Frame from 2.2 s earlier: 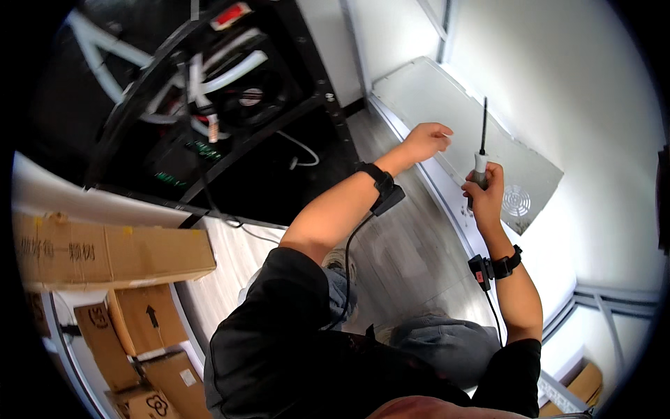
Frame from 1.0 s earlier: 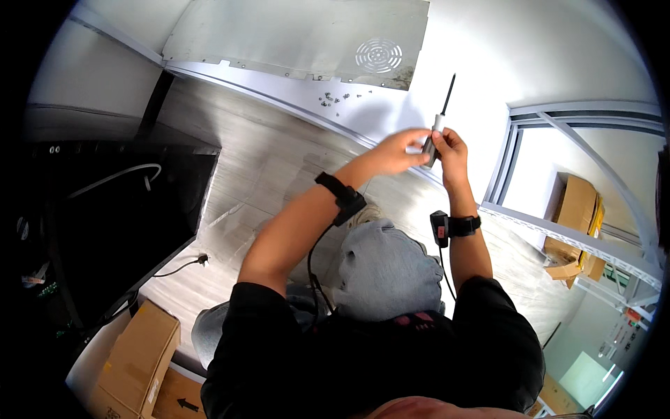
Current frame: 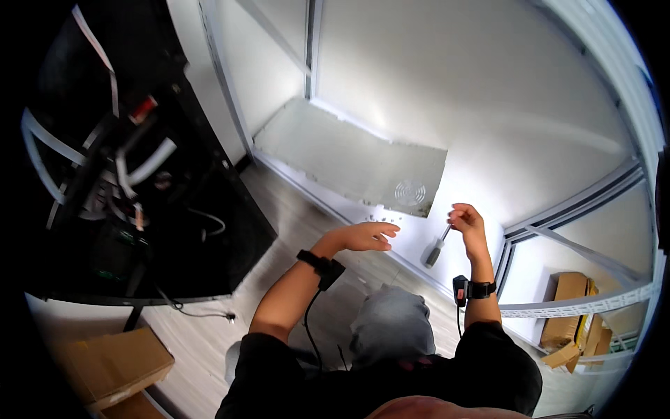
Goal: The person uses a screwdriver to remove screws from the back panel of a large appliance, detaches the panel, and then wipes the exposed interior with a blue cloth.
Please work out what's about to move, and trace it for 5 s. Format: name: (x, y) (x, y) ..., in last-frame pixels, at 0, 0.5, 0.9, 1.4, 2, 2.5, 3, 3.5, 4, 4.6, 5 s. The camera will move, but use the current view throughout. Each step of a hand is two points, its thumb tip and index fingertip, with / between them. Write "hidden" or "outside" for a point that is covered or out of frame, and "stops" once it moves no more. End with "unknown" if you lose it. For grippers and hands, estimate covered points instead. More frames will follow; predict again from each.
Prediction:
left hand: (388, 247)/(397, 228) (600, 91)/(585, 72) unknown

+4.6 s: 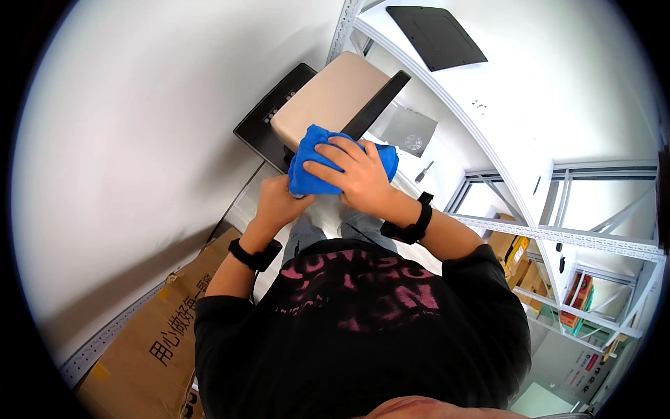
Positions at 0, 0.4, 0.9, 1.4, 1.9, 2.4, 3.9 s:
blue cloth: (333, 163) (390, 91) (396, 82) (343, 136) (386, 70) (324, 99) (347, 151)
left hand: (314, 192)/(306, 179) (310, 191)/(306, 166) (313, 191)/(304, 168) (316, 188)/(270, 131) (320, 188)/(269, 132) (316, 188)/(276, 140) (312, 182)/(280, 138)
right hand: (341, 177)/(310, 163) (400, 100)/(384, 77) (405, 91)/(383, 63) (342, 154)/(305, 146) (383, 75)/(361, 57) (319, 117)/(288, 106) (344, 166)/(314, 152)

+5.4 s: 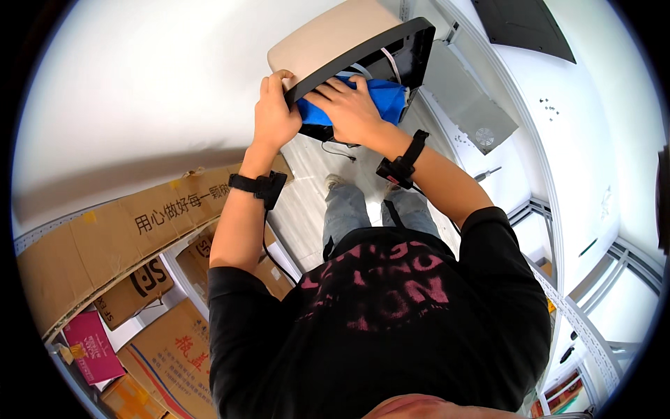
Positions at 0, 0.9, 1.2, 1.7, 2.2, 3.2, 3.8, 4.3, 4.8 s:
blue cloth: (358, 103) (363, 92) (361, 97) (377, 83) (378, 83) (375, 83) (365, 89) (357, 99) (395, 88)
right hand: (338, 114)/(307, 95) (349, 97)/(326, 76) (331, 106)/(305, 92) (357, 85)/(339, 68) (362, 83)/(357, 61) (365, 87)/(344, 62) (359, 92)/(339, 68) (343, 100)/(325, 79) (406, 96)/(395, 62)

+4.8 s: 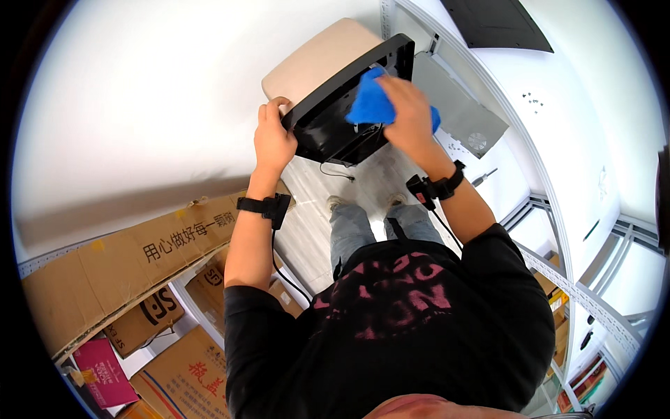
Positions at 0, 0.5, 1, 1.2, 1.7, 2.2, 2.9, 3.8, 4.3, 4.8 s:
blue cloth: (383, 104) (368, 102) (381, 91) (379, 94) (376, 94) (360, 129) (342, 137) (313, 162) (322, 157) (323, 155)
left hand: (288, 124)/(286, 103) (288, 127)/(287, 103) (288, 127)/(288, 104) (290, 123)/(288, 103) (288, 122)/(286, 101) (294, 123)/(286, 100) (278, 131)/(279, 106) (273, 129)/(283, 124) stops
right hand: (394, 111)/(380, 80) (378, 105)/(371, 75) (384, 90)/(373, 66) (379, 91)/(369, 70) (383, 91)/(367, 65) (372, 136)/(344, 112) (348, 144)/(322, 125) (320, 163)/(293, 147) (324, 161)/(299, 154) (326, 159)/(299, 154)

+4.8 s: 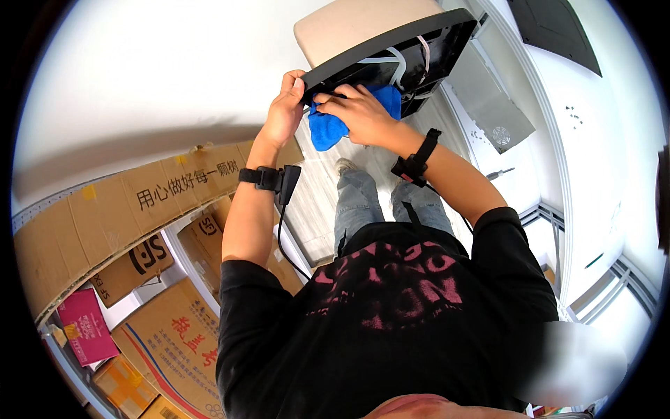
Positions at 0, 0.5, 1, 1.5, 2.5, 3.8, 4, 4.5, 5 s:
blue cloth: (348, 115) (362, 111) (359, 109) (364, 109) (367, 117) (372, 120) (374, 120) (375, 125) (372, 131)
right hand: (350, 120)/(321, 110) (360, 117)/(338, 111) (357, 118)/(335, 113) (350, 117)/(332, 111) (361, 123)/(344, 117) (363, 126)/(348, 122) (364, 129)/(350, 125) stops

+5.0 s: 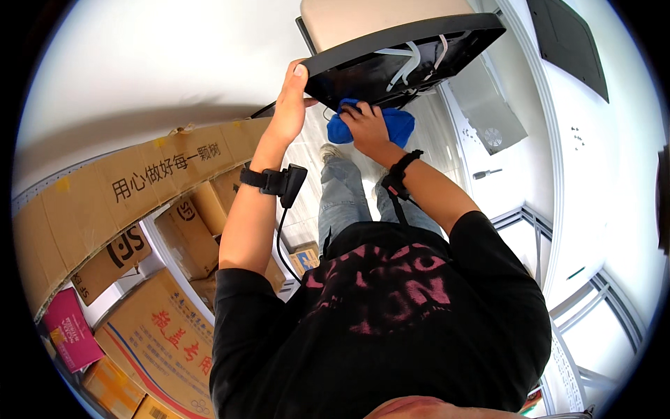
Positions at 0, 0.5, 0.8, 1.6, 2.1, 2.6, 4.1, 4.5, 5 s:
blue cloth: (368, 125) (372, 123) (372, 129) (385, 117) (400, 116) (396, 113) (424, 105) (431, 108) (452, 101)
left hand: (295, 64)/(312, 60) (294, 66)/(311, 63) (294, 67)/(312, 64) (292, 67)/(310, 62) (286, 67)/(309, 66) (285, 70)/(306, 65) (282, 69)/(303, 65) (284, 70)/(304, 66) (303, 73)/(306, 66)
right hand: (357, 125)/(345, 114) (363, 125)/(354, 109) (367, 130)/(357, 111) (381, 120)/(373, 96) (399, 121)/(392, 95) (393, 116)/(389, 90) (416, 107)/(407, 85) (423, 108)/(415, 86) (448, 103)/(440, 78)

